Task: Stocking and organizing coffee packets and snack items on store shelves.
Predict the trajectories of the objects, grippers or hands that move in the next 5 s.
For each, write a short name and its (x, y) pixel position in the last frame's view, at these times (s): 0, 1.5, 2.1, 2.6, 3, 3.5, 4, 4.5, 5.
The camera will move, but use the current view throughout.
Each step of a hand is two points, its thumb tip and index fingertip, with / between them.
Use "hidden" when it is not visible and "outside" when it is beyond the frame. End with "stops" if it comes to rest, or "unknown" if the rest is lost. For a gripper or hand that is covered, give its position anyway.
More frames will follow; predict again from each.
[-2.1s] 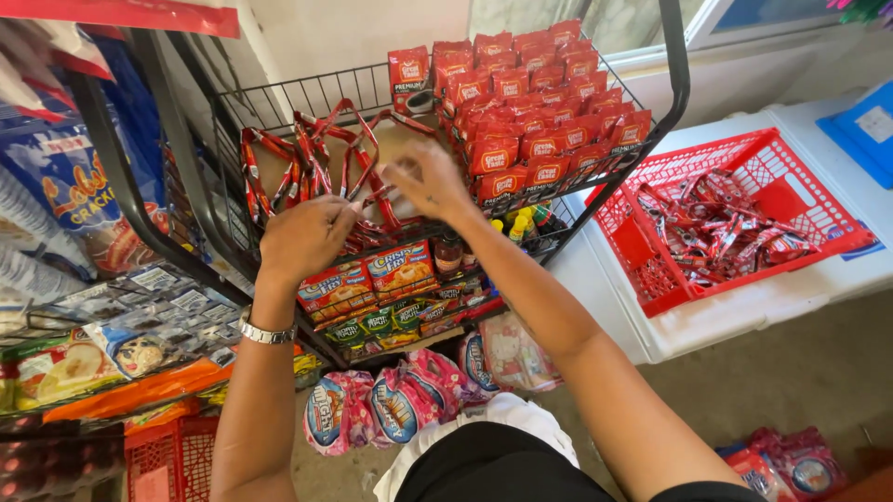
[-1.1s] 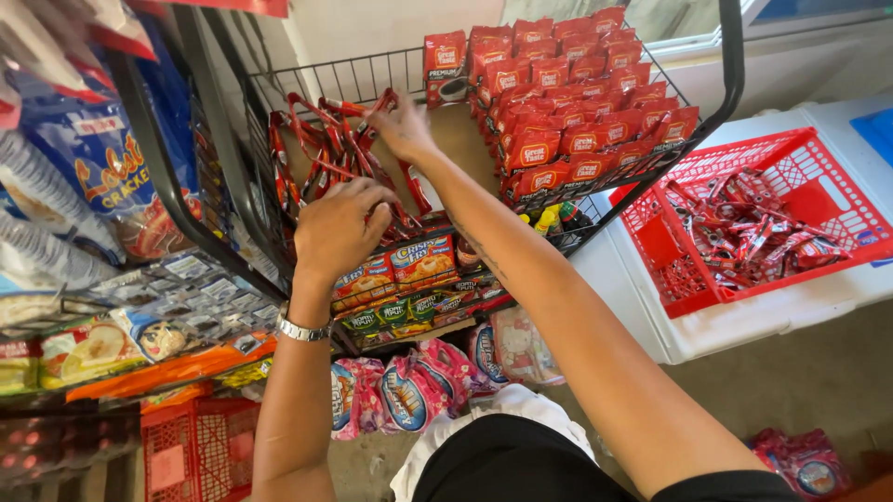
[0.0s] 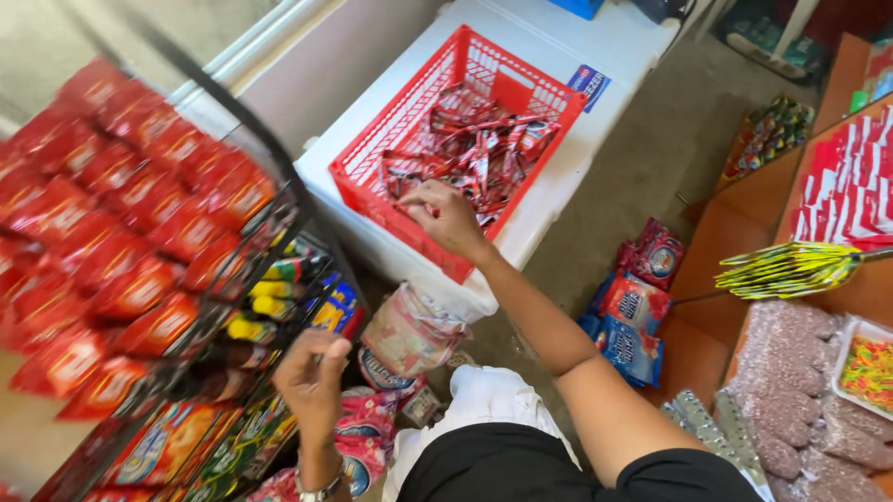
red Nescafe sachet strip: hidden (291, 448) outside outside outside outside outside outside outside
left hand: (339, 343)/(339, 350) outside outside outside outside outside outside outside outside
right hand: (409, 213)/(401, 208) (342, 382)/(306, 364) (299, 438)/(284, 422) outside outside outside outside outside outside

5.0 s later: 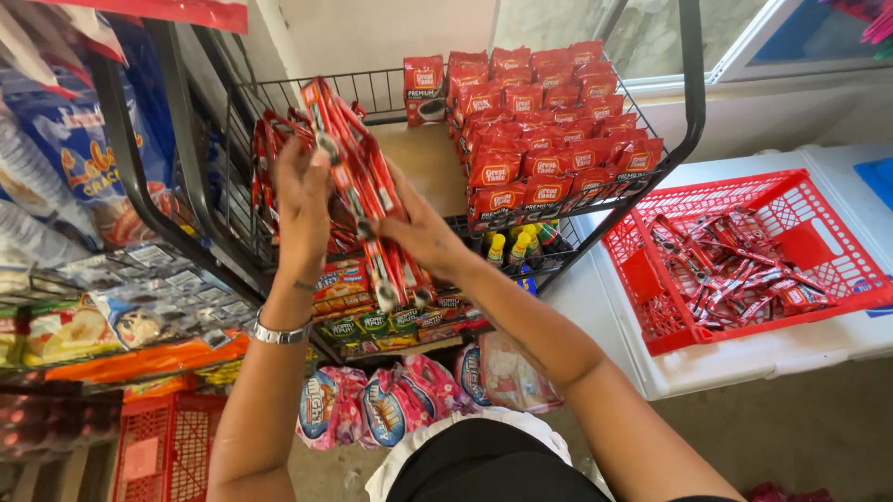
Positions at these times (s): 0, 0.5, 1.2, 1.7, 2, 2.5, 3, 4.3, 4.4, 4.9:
red Nescafe sachet strip: (363, 188) (331, 185) (336, 173) hidden hidden hidden hidden hidden hidden hidden
red Nescafe sachet strip: hidden hidden hidden hidden (743, 275) (705, 316) (633, 352) (452, 362) (450, 355) (437, 369)
left hand: (317, 161)/(307, 145) (301, 183)/(295, 154) (324, 195)/(322, 190) (569, 222)/(568, 221) (718, 308)/(724, 302) (695, 326)/(704, 294) (588, 321)/(579, 333) (406, 351)/(395, 360) (384, 364)/(379, 359) (361, 423)/(340, 397)
right hand: (372, 223)/(376, 155) (304, 163)/(297, 144) (357, 198)/(349, 171) (645, 198)/(641, 187) (727, 272)/(732, 266) (700, 322)/(696, 315) (649, 370)/(643, 329) (539, 362)/(535, 349) (546, 356)/(538, 344) (548, 338)/(545, 325)

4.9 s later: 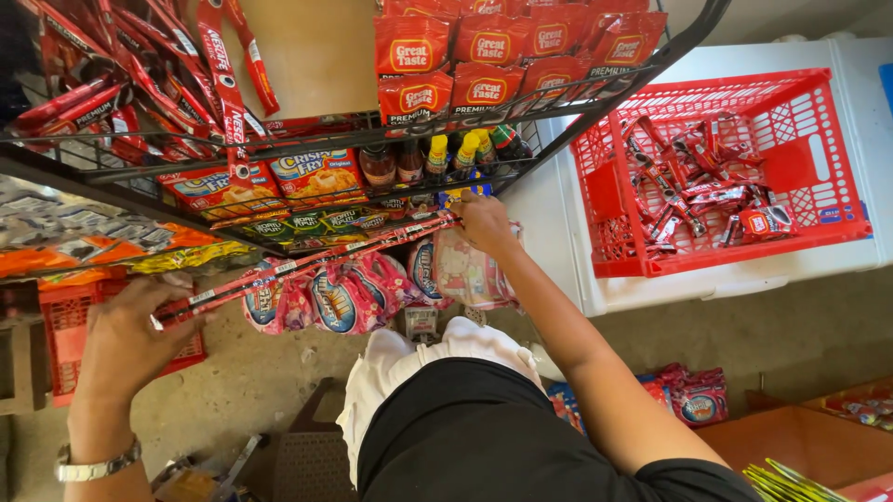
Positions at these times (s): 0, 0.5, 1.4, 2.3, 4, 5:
red Nescafe sachet strip: (314, 259) (273, 266) (287, 297) (262, 212) outside hidden
left hand: (208, 318)/(183, 292) (70, 317)/(73, 318) (218, 284)/(179, 280) (157, 222)/(138, 212) unknown
right hand: (454, 226)/(453, 211) (434, 247)/(438, 255) (406, 263)/(399, 242) (340, 229)/(342, 220) outside (645, 276)/(641, 265)

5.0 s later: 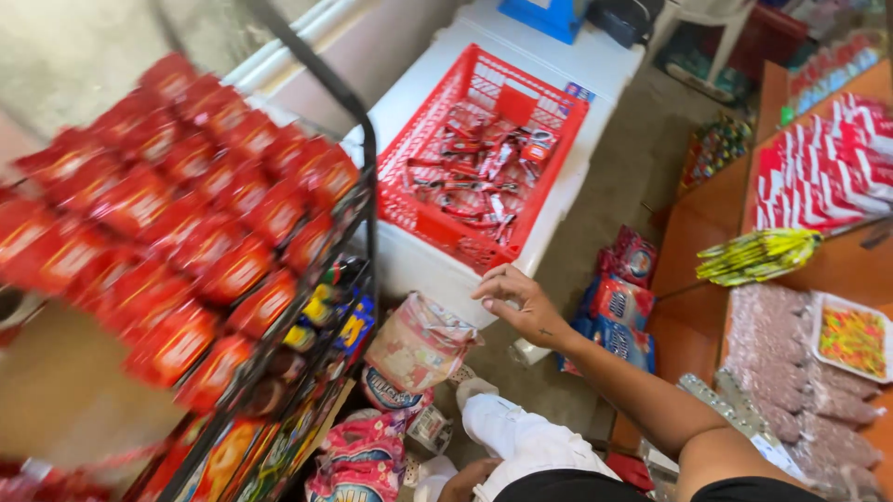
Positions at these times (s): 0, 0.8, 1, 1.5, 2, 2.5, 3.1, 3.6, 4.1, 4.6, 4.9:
red Nescafe sachet strip: hidden (498, 180) (498, 180) (492, 201) (486, 236) (390, 353) outside outside outside outside outside
right hand: (486, 305)/(476, 300) (532, 200)/(526, 197) (516, 179)/(511, 176) (504, 214)/(493, 205) (508, 268)/(490, 271) (454, 311)/(435, 312) outside outside (316, 497)/(294, 494) (344, 388)/(330, 393) (339, 419)/(327, 408)

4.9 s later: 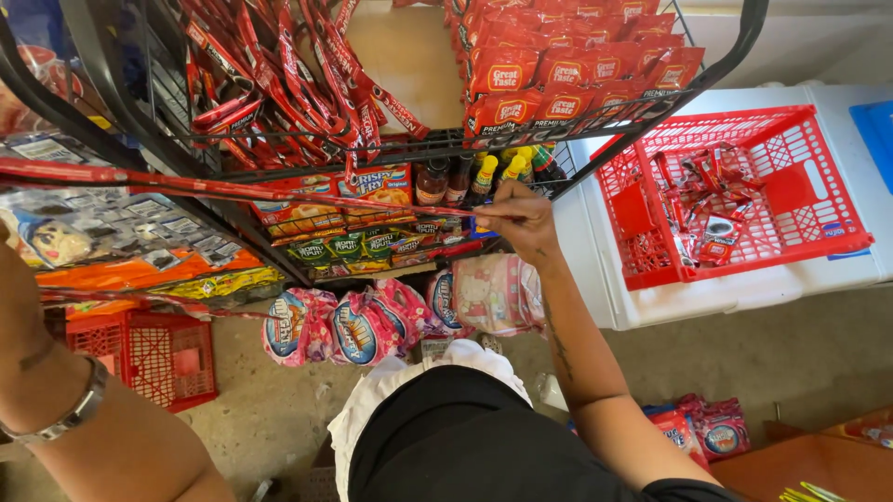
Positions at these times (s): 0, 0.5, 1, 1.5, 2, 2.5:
red Nescafe sachet strip: (223, 190) (308, 201) (289, 214) (242, 217) (408, 124) (318, 23)
left hand: (9, 197)/(54, 212) (331, 195)/(314, 180) (230, 220)/(193, 180) (105, 224)/(51, 216) (303, 279)/(306, 253) (289, 283)/(292, 267)
right hand: (480, 223)/(480, 209) (364, 284)/(351, 203) (337, 282)/(352, 253) (369, 241)/(376, 229) (413, 17)/outside outside

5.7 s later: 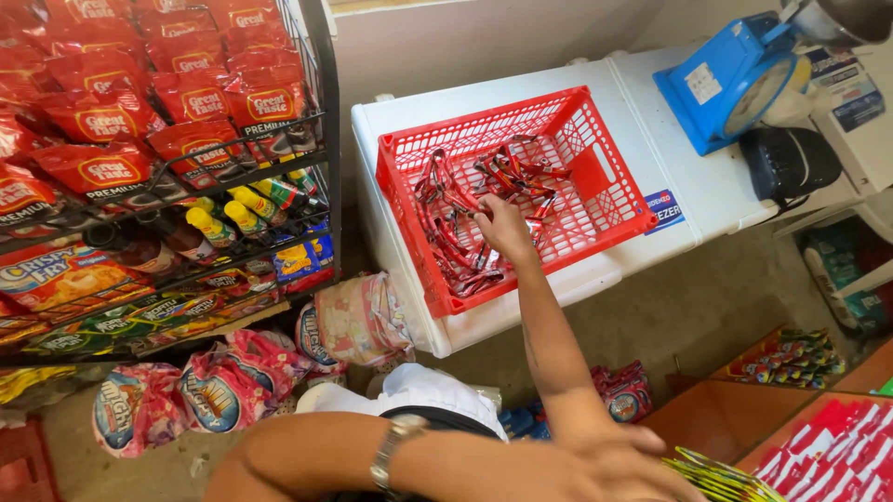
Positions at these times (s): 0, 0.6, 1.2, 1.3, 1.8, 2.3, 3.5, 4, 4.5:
red Great Taste sachet strip: (474, 212) (464, 239) (285, 262) (229, 281) (42, 362) outside outside outside outside
left hand: outside (434, 256)/(427, 231) (245, 313)/(214, 268) (182, 336)/(125, 277) outside outside outside outside outside
right hand: (474, 218)/(477, 209) (509, 252)/(499, 226) (368, 267)/(356, 243) (333, 277)/(321, 259) (207, 300)/(184, 288) (145, 349)/(107, 320) outside outside outside

